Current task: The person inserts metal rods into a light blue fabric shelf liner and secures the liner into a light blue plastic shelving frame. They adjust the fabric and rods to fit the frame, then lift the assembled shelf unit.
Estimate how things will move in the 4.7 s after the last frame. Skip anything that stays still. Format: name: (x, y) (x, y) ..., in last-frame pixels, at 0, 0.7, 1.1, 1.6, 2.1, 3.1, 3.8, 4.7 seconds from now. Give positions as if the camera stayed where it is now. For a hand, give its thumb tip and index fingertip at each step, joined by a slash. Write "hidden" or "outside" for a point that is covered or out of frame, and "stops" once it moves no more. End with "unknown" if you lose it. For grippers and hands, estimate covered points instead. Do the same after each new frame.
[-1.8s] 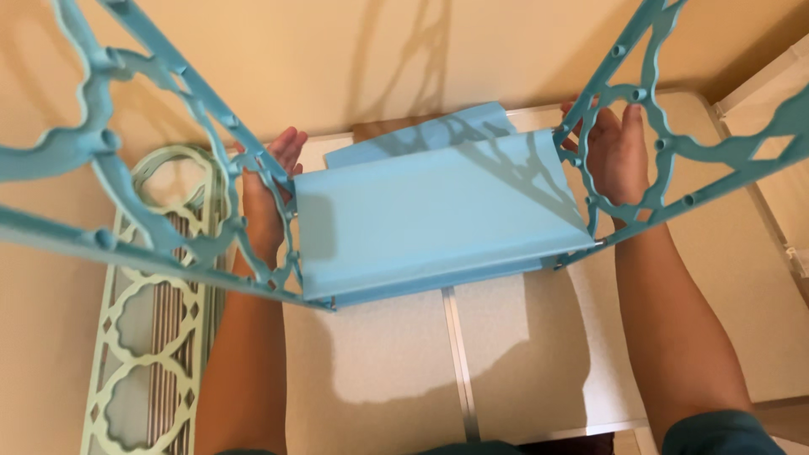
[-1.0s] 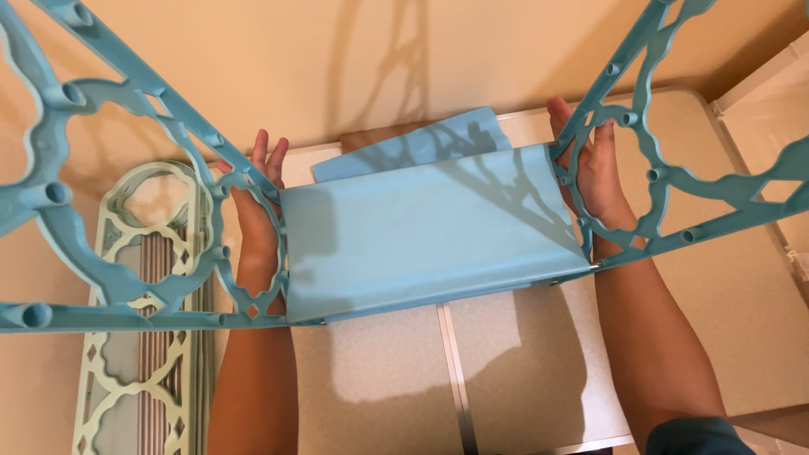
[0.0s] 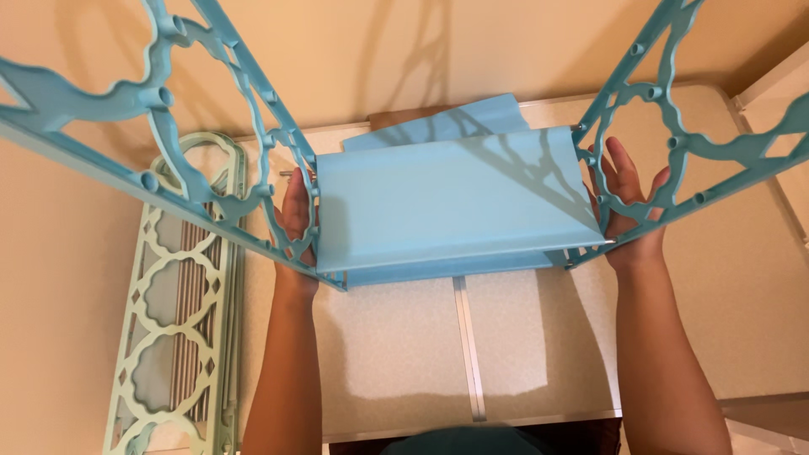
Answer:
light blue plastic shelf unit with fabric liners: (455, 205) (452, 206) (453, 203) (465, 226) (464, 217) (460, 221) (461, 226) (461, 231)
left hand: (289, 205)/(298, 171) (266, 210)/(296, 175) (273, 139)/(313, 135) (308, 117)/(344, 161) (296, 95)/(359, 107) (283, 136)/(315, 129) (278, 180)/(318, 159) (336, 286)/(310, 254)
right hand: (675, 171)/(609, 140) (657, 166)/(602, 145) (652, 93)/(597, 94) (639, 78)/(567, 120) (641, 69)/(559, 93) (651, 94)/(591, 105) (668, 160)/(602, 143) (638, 278)/(630, 230)

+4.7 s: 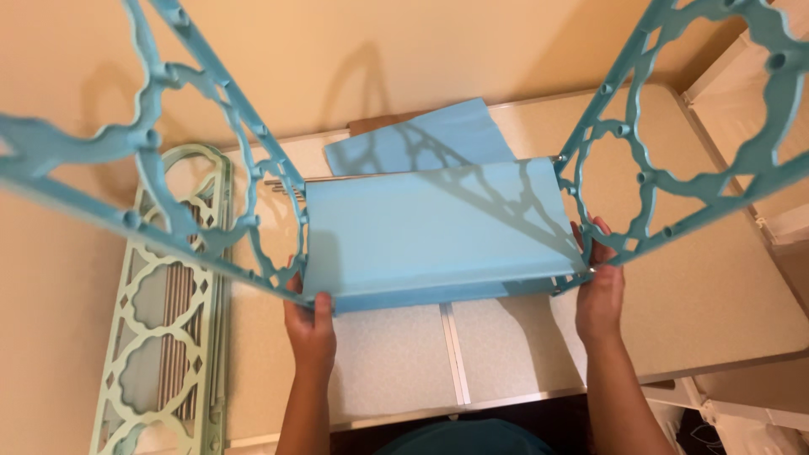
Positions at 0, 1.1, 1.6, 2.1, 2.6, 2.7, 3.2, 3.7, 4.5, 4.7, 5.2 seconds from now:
light blue plastic shelf unit with fabric liners: (440, 233) (612, 189) (634, 189) (626, 189) (624, 196) (623, 194) (638, 198) (638, 196) (637, 198) (635, 200) (621, 202)
left hand: (323, 293)/(296, 264) (489, 174)/(458, 146) (506, 188)/(449, 148) (586, 218)/(580, 172) (583, 198)/(576, 164) (581, 201)/(574, 165) (481, 164)/(470, 130) (476, 166)/(478, 138) (478, 166)/(477, 144) (487, 169)/(478, 146) (492, 172)/(476, 144)
right hand: (605, 266)/(597, 222) (765, 289)/(803, 266) (737, 332)/outside (591, 235)/(625, 208) (645, 230)/(677, 212) (639, 234)/(667, 214) (544, 222)/(552, 193) (561, 214)/(547, 186) (564, 216)/(559, 197) (598, 241)/(600, 225) (670, 329)/(703, 321)

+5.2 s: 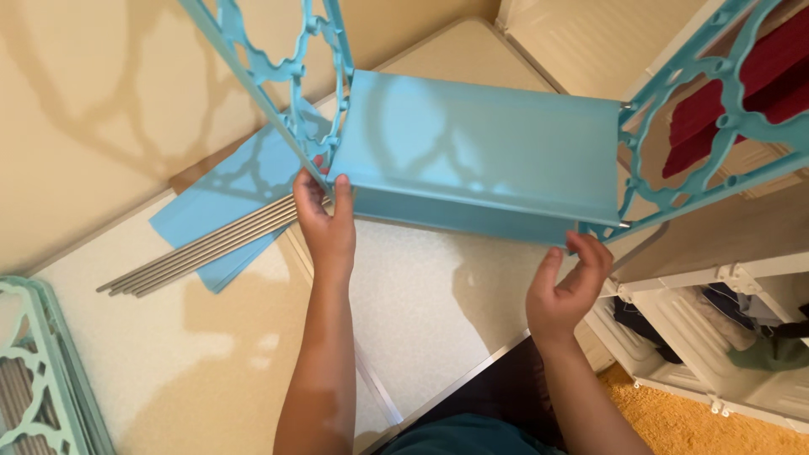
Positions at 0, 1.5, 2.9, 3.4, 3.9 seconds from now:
light blue plastic shelf unit with fabric liners: (480, 152) (490, 131) stops
left hand: (345, 180)/(318, 158) (346, 270)/(329, 241) (219, 303)/(186, 293) (219, 303)/(187, 293) (213, 308)/(186, 298)
right hand: (554, 252)/(572, 234) (412, 274)/(412, 241) (258, 244)/(249, 229) (261, 251)/(256, 241) (262, 252)/(257, 241)

